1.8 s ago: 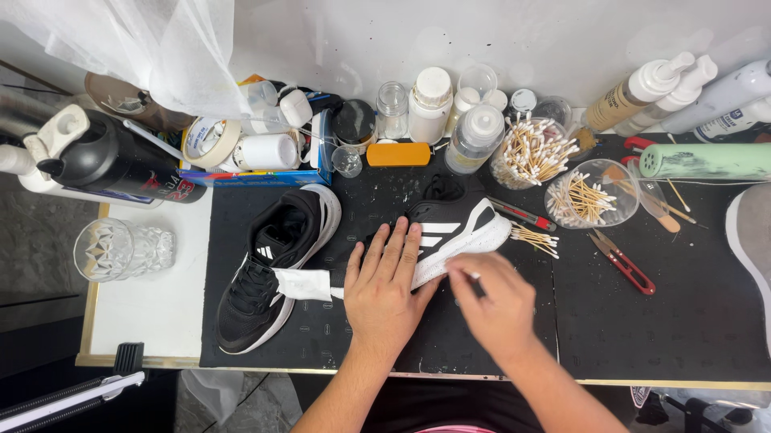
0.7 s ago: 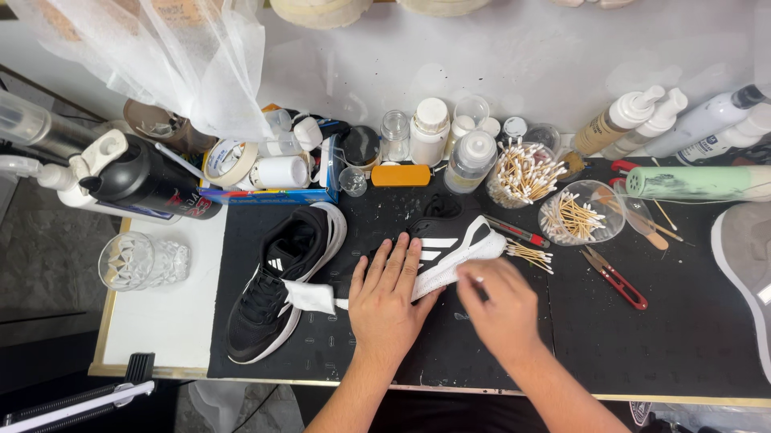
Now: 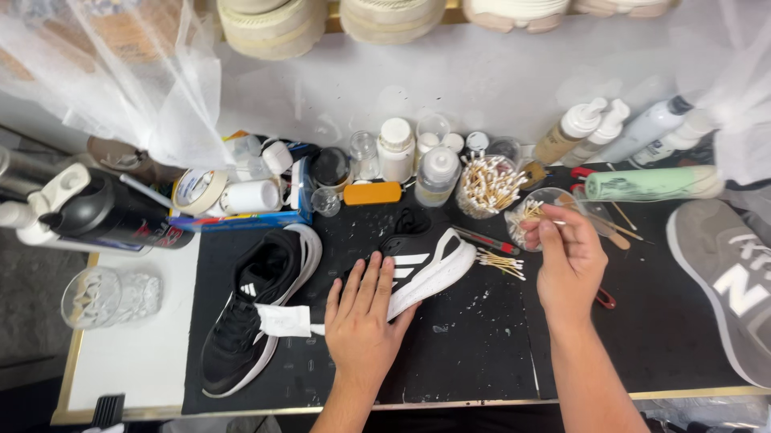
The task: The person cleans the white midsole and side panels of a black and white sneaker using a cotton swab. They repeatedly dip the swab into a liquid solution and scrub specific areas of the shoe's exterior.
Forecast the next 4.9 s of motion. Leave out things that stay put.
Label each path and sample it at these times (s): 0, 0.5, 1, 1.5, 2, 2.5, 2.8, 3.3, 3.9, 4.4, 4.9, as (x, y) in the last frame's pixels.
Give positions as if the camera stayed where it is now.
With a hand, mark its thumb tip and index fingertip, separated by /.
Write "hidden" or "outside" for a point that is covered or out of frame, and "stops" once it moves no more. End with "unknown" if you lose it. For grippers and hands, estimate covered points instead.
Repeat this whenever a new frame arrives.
wooden cotton swab: (546, 221) (504, 191) (480, 178) hidden hidden hidden hidden hidden hidden hidden hidden
wooden cotton swab: hidden hidden hidden hidden hidden hidden hidden (500, 268) (505, 198) (471, 166) (464, 168)
left hand: (415, 299)/(386, 259) (414, 300)/(383, 257) (414, 300)/(384, 258) (415, 299)/(384, 256) (414, 299)/(384, 259) (406, 301)/(381, 253) (399, 323)/(389, 263) (398, 318)/(385, 260) stops
right hand: (544, 222)/(545, 208) (510, 193)/(508, 186) (492, 185)/(484, 179) (487, 200)/(492, 193) (479, 194)/(479, 189) (502, 266)/(503, 260) (508, 273)/(511, 269) (510, 277)/(513, 273) (501, 201)/(506, 192) (475, 171)/(477, 166) (472, 170)/(478, 169)

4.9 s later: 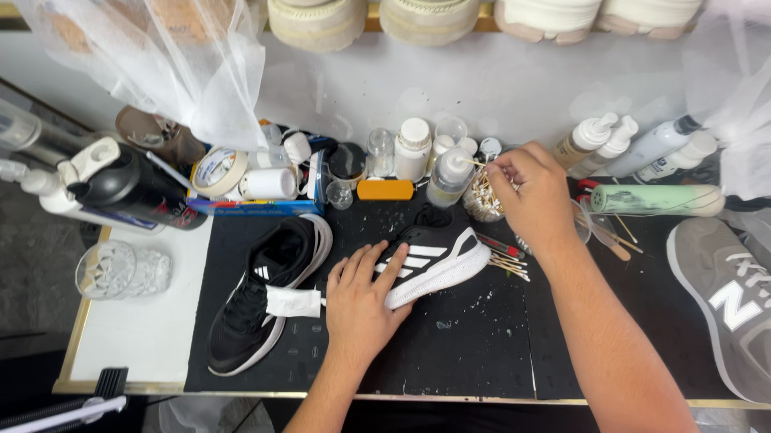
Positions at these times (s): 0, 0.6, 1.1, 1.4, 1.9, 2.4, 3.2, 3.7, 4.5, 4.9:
wooden cotton swab: (482, 165) (459, 266) (441, 276) (435, 275) (433, 274) (436, 269) (436, 266) (433, 269) (433, 267) (438, 262)
right hand: (491, 167)/(496, 166) (459, 268)/(466, 264) (436, 279)/(442, 276) (427, 278)/(430, 271) (425, 276)/(428, 269) (429, 275)/(430, 264) (431, 272)/(440, 253) (432, 268)/(437, 256) (434, 268)/(439, 255) (436, 262)/(440, 253)

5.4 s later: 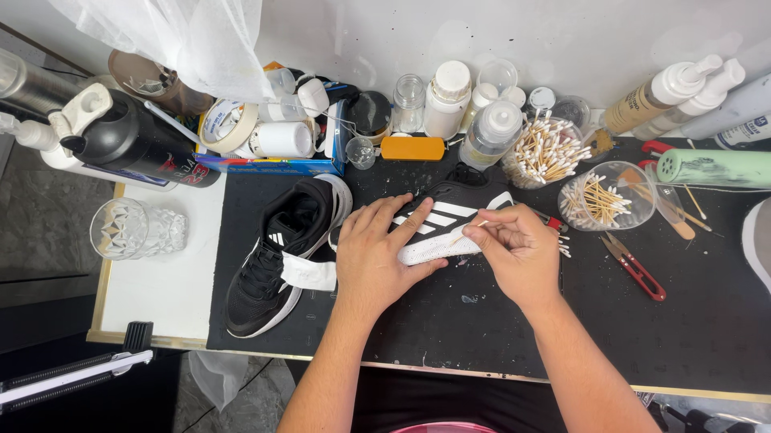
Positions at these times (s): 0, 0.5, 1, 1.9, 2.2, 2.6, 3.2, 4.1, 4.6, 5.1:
wooden cotton swab: (470, 232) (462, 236) (463, 233) (466, 231) (465, 230) (454, 242) (458, 240) (461, 248) (452, 253) (448, 253)
right hand: (471, 231)/(477, 219) (463, 234)/(472, 223) (463, 234)/(475, 221) (465, 229)/(474, 219) (464, 229)/(473, 218) (458, 236)/(468, 225) (459, 235)/(468, 224) (452, 250)/(455, 241) (450, 253)/(452, 249) (446, 251)/(450, 247)

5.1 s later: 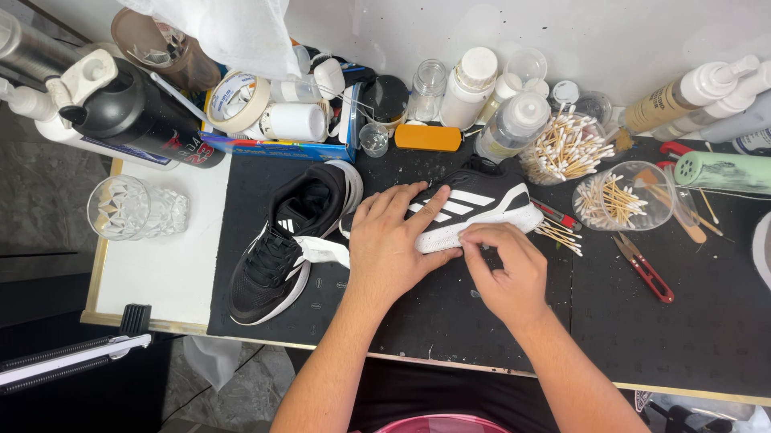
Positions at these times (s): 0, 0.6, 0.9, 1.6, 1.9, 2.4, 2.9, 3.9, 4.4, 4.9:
black sneaker with white stripes and midsole: (442, 210) (442, 211) (442, 211) (443, 212) (444, 212) (445, 213) (448, 218) (453, 230) (452, 240) (455, 243)
wooden cotton swab: (465, 244) (463, 247) (465, 243) (471, 246) (475, 247) (496, 247) (529, 250) (548, 245) (548, 238) (538, 252)
left hand: (456, 257)/(447, 187) (459, 256)/(448, 188) (456, 258)/(447, 188) (459, 255)/(448, 189) (459, 255)/(448, 189) (460, 256)/(449, 190) (462, 261)/(451, 195) (460, 268)/(454, 206) (458, 274)/(455, 221) (459, 273)/(459, 223)
right hand: (463, 242)/(468, 238) (463, 249)/(467, 245) (465, 244)/(467, 240) (469, 245)/(472, 241) (471, 247)/(472, 243) (480, 249)/(489, 237) (517, 250)/(524, 240) (548, 246)/(547, 238) (544, 241)/(549, 236) (533, 250)/(539, 247)

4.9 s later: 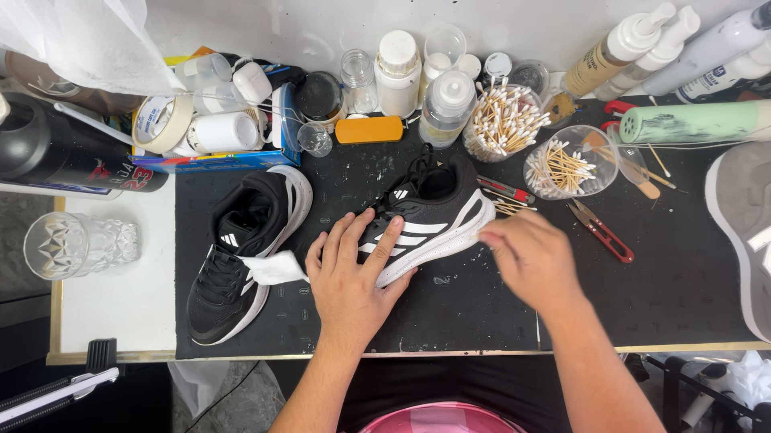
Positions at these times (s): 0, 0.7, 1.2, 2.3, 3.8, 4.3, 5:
black sneaker with white stripes and midsole: (402, 241) (397, 232) (384, 235) (403, 224) (409, 215) (403, 220) (400, 220)
wooden cotton swab: (485, 237) (510, 208) (510, 223) hidden hidden hidden hidden
wooden cotton swab: hidden hidden hidden hidden (526, 210) (493, 90) (490, 83)
left hand: (413, 269)/(400, 221) (411, 273)/(371, 219) (398, 275)/(367, 222) (429, 230)/(412, 169) (425, 222)/(407, 169) (428, 222)/(408, 166) (421, 217)/(405, 167)
right hand: (481, 236)/(486, 232) (486, 244)/(516, 225) (488, 240)/(500, 226) (501, 121)/(500, 112) (536, 217)/(540, 213) (494, 96)/(499, 92) (489, 84)/(494, 85)

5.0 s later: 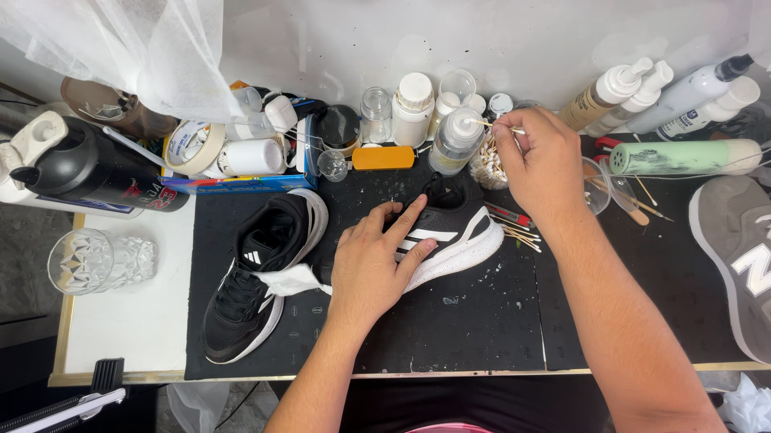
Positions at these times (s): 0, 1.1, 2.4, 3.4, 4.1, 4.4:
black sneaker with white stripes and midsole: (413, 247) (408, 251) (411, 227) stops
wooden cotton swab: (499, 126) (494, 130) (511, 270) (511, 268) (520, 267) (520, 267)
left hand: (435, 245)/(420, 198) (405, 235)/(411, 213) (469, 136)/(463, 108) (468, 135)/(467, 105) stops
right hand: (498, 127)/(502, 128) (494, 129)/(498, 130) (528, 268)/(516, 277) (530, 267)/(518, 277) (536, 267)/(525, 276) (535, 266)/(524, 276)

